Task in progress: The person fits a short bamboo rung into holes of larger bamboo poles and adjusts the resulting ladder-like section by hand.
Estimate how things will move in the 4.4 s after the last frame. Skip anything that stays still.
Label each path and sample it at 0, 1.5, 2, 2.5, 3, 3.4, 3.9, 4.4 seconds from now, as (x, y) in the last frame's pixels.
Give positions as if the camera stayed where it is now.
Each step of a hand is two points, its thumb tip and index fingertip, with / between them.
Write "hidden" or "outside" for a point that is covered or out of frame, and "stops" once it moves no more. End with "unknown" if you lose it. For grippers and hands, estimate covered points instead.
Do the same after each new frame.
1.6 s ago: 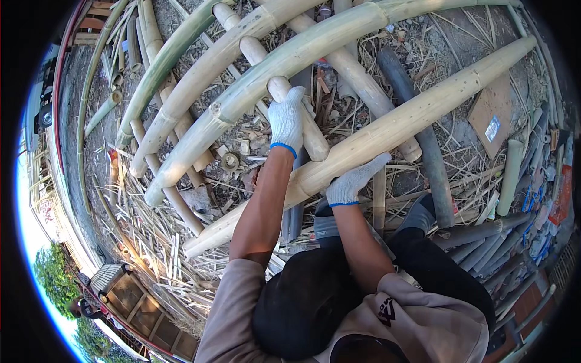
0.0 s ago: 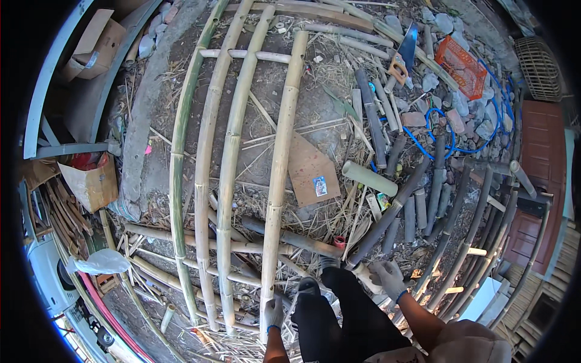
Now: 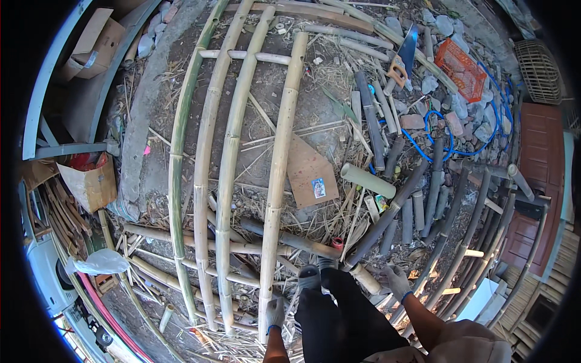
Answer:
long bamboo pole with round holes: (276, 188) (292, 130) (294, 110) (271, 142) (258, 202) (258, 202) (258, 202) (268, 255)
ladder-like bamboo frame with rungs: (204, 172) (196, 160) (202, 163) (211, 185) stops
left hand: (279, 296)/(279, 300) (273, 68)/(278, 79) (278, 61)/(287, 73) (296, 89)/(288, 99) (401, 227)/(408, 237) (439, 166)/(443, 166) (413, 219)/(420, 204) (300, 301)/(305, 293)
right hand: (381, 267)/(379, 269) (323, 92)/(313, 92) (316, 73)/(300, 78) (378, 102)/(384, 114) (405, 79)/(403, 80) (345, 71)/(340, 72) (331, 170)/(335, 162) (271, 237)/(263, 227)

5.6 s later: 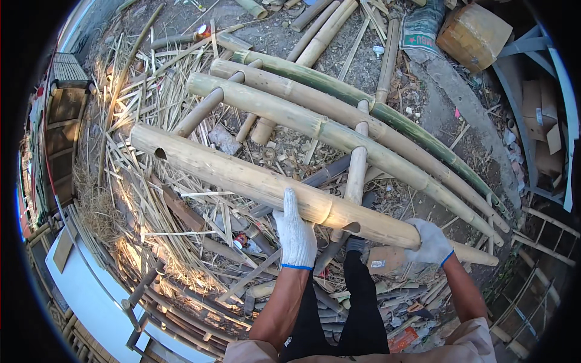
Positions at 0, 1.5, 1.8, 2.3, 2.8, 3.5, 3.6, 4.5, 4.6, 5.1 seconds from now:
long bamboo pole with round holes: (363, 222) (461, 111) (456, 95) (452, 90) (432, 97) (448, 43) (449, 45) (463, 124) (456, 117) (448, 32)
ladder-like bamboo frame with rungs: (368, 127) (400, 132) (404, 126) (399, 152) (399, 139) (397, 122) stops
left hand: (285, 189)/(283, 186) (375, 47)/(369, 53) (366, 26)/(360, 34) (387, 71)/(383, 70) unknown
right hand: (407, 249)/(407, 226) (479, 150)/(489, 117) (480, 133)/(488, 99) (482, 121)/(487, 91) (485, 130)/(490, 98) (489, 141)/(495, 115) (488, 147)/(495, 119) (493, 147)/(498, 121) (487, 140)/(491, 111) (487, 126)/(491, 106)

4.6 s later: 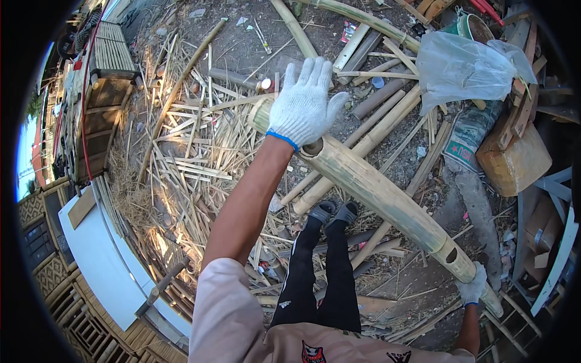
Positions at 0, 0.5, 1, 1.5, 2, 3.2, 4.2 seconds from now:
long bamboo pole with round holes: (447, 251) (453, 243) (445, 249) (432, 247) (435, 252) (430, 256) (411, 287)
ladder-like bamboo frame with rungs: (407, 224) (407, 224) (401, 230) (394, 236) (384, 244) hidden (401, 238)
left hand: (343, 84)/(328, 50) (344, 89)/(325, 92) (302, 109)/(298, 112) (289, 127)/(288, 129) (277, 124)/(278, 129) (281, 122)/(281, 129) (265, 159)/(268, 165)
right hand: (458, 276)/(473, 261) (464, 268)/(477, 255) (467, 282)/(480, 266) (369, 152)/(377, 151) (345, 141)/(351, 149) (349, 135)/(361, 136) (314, 235)/(327, 209)

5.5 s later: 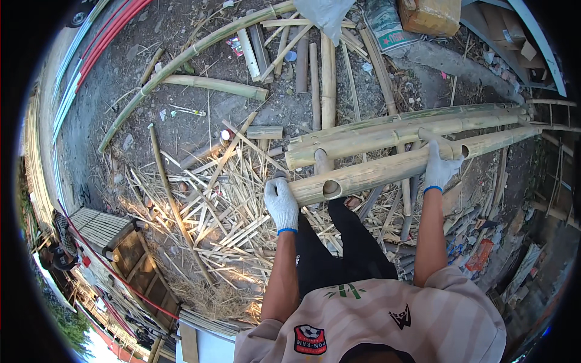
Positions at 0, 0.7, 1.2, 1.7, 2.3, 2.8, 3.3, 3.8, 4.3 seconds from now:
long bamboo pole with round holes: (458, 150) (466, 151) (465, 155) (468, 143) (465, 121) (465, 121) (460, 107) (444, 119) (446, 122)
ladder-like bamboo frame with rungs: (409, 130) (423, 119) (442, 118) (441, 112) (434, 104) (433, 105) (458, 96) hidden hidden
left hand: (278, 177)/(284, 179) (287, 182)/(295, 185) (272, 185)/(282, 192) (277, 176)/(287, 182) (288, 136)/(299, 145) (292, 138)/(302, 149) (284, 120)/(280, 132) (376, 141)/(368, 118) (373, 145)/(366, 115)
right hand: (432, 139)/(459, 144) (444, 146)/(443, 154) (448, 146)/(446, 151) (448, 142)/(448, 151) (373, 100)/(389, 81) (370, 102)/(378, 85) (424, 104)/(425, 114) (428, 99)/(431, 106) (420, 96)/(428, 100)

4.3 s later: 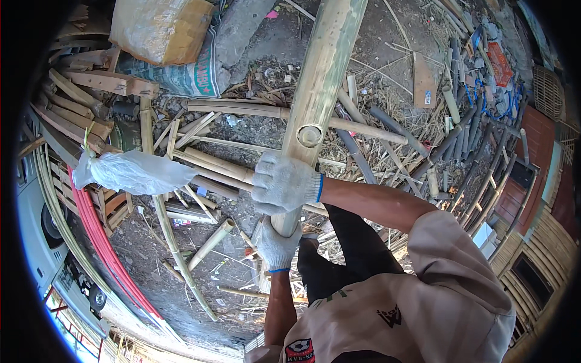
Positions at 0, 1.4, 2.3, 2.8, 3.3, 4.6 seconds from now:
long bamboo pole with round holes: (316, 109) (296, 112) (279, 95) (263, 91) (279, 101) (333, 73)
ladder-like bamboo frame with rungs: hidden (310, 122) (297, 113) (297, 114) (311, 115) (338, 25)
left hand: (297, 224)/(269, 212) (282, 231)/(254, 222) (274, 227)/(247, 216) (268, 222)/(242, 213) (285, 226)/(257, 220) (309, 223)/(281, 218)
right hand: (259, 204)/(266, 192) (291, 135)/(296, 120) (332, 189)/(342, 194) (371, 154)/(376, 153) (309, 160)/(305, 153) (312, 143)/(330, 133)

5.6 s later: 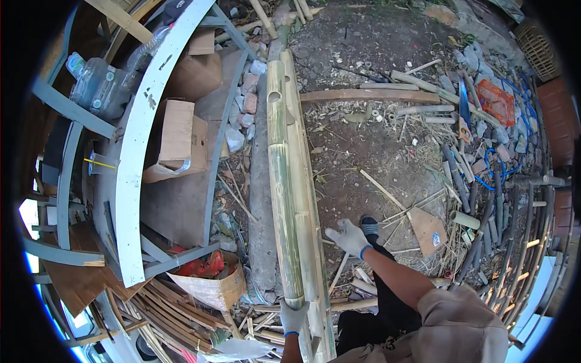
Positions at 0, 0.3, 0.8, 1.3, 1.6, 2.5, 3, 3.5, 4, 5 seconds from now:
long bamboo pole with round holes: (289, 259) (294, 237) (300, 183) (300, 183) (301, 185) (260, 205) (263, 202) (280, 216) (259, 221) (282, 216)
ladder-like bamboo frame with rungs: (310, 240) (309, 227) (289, 134) (292, 123) (292, 126) (299, 161) (291, 162) (296, 205) (298, 190) (303, 212)
left hand: (308, 300)/(290, 297) (316, 288)/(295, 285) (319, 184)/(297, 187) (318, 193)/(294, 194) (320, 194)/(296, 196) (276, 203)/(259, 200) (278, 199)/(260, 200) (303, 131)/(285, 141) (264, 116)/(260, 124) (282, 130)/(272, 127)
right hand: (325, 232)/(339, 222) (272, 129)/(299, 122) (287, 129)/(304, 126) (286, 134)/(303, 129) (287, 134)/(304, 129) (264, 134)/(265, 129) (270, 139)/(267, 137) (290, 150)/(281, 153) (268, 136)/(259, 140) (285, 138)/(276, 130)

